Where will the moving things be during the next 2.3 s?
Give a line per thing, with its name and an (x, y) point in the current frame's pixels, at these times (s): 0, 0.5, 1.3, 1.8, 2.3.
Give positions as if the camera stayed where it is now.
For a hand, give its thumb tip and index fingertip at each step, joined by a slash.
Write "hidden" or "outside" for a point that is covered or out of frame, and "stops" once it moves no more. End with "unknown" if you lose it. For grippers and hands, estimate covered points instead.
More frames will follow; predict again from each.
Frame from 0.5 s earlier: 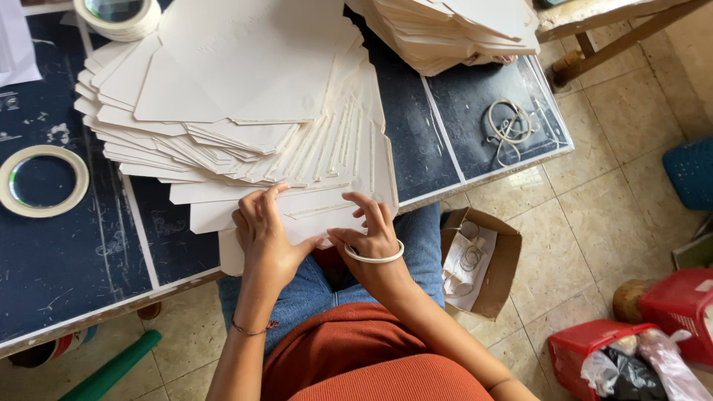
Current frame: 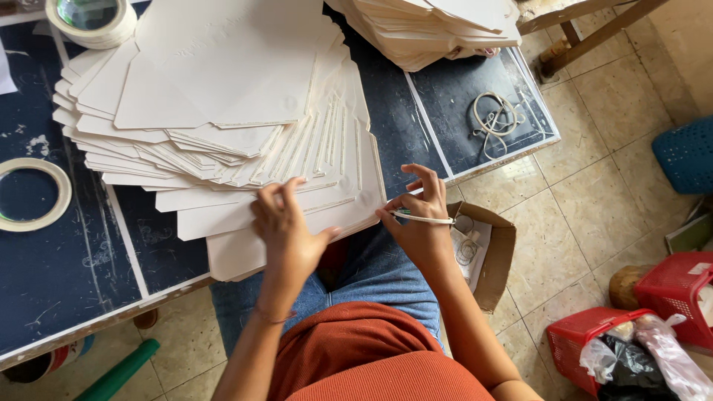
thin white tape roll: (422, 217) (406, 206) (410, 230) (362, 242) (427, 215)
white die-cut cardboard sheet: (299, 231) (257, 198) (266, 207) stops
left hand: (337, 237)/(302, 182) (287, 171)/(289, 172) (343, 201)/(321, 160) (311, 246)/(278, 199) (329, 240)/(304, 200)
right hand: (379, 211)/(391, 211) (360, 187)/(366, 186) (367, 210)/(368, 211) (320, 239)/(327, 239) (384, 207)/(395, 207)

